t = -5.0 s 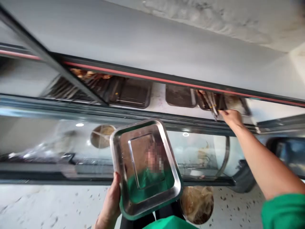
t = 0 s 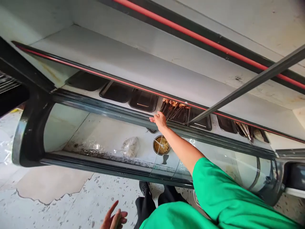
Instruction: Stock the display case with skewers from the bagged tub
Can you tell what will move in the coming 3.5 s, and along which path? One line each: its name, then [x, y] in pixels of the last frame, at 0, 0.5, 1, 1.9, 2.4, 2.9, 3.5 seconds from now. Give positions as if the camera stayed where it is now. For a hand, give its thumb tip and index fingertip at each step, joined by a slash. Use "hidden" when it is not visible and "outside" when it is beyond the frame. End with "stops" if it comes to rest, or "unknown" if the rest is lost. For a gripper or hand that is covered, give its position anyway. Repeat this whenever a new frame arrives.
large steel tray: [200, 120] [211, 123] [221, 127] hidden hidden hidden hidden

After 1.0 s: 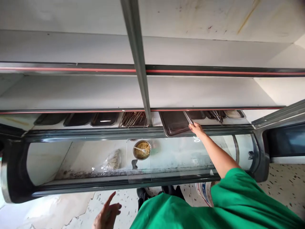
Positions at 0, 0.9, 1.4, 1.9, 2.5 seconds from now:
large steel tray: [175, 122] outside hidden hidden outside
left hand: [119, 202]/[116, 193] outside unknown
right hand: [189, 123]/[190, 126] outside outside/[21, 217] outside unknown

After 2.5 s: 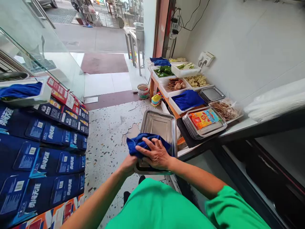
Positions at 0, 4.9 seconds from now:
large steel tray: [158, 137] [193, 113]
blue cloth: [145, 144] [212, 107]

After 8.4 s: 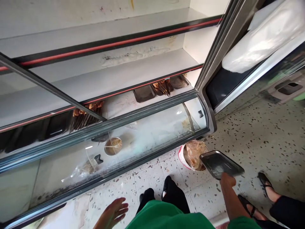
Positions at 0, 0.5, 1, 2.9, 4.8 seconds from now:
steel tray with patterned rim: hidden [151, 155] [123, 156] hidden [126, 107]
plain shiny steel tray: hidden hidden hidden [119, 150] [145, 138]
left hand: [124, 197]/[125, 198] [135, 177]/[141, 166] unknown

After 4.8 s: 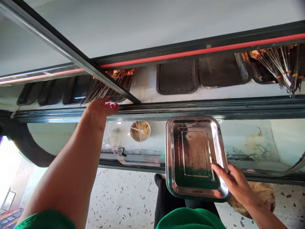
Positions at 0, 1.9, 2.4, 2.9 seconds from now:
plain shiny steel tray: [196, 157] [173, 138] [172, 83] [171, 6]
steel tray with meat juices: [109, 90] [98, 98] [98, 101] [98, 101]
left hand: [111, 100]/[107, 98] [112, 102]/[116, 104] [119, 120]/[120, 123] [98, 130]/[102, 128]
right hand: [213, 167]/[214, 170] [188, 142]/[200, 150] unknown

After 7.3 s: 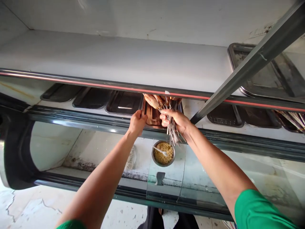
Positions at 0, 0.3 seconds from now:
bunch of chicken wing skewers: [167, 111] [156, 126]
steel tray with meat juices: [160, 114] [146, 145]
left hand: [147, 116]/[145, 117] [128, 156]/[123, 159]
right hand: [161, 113]/[164, 115] [162, 148]/[169, 151]

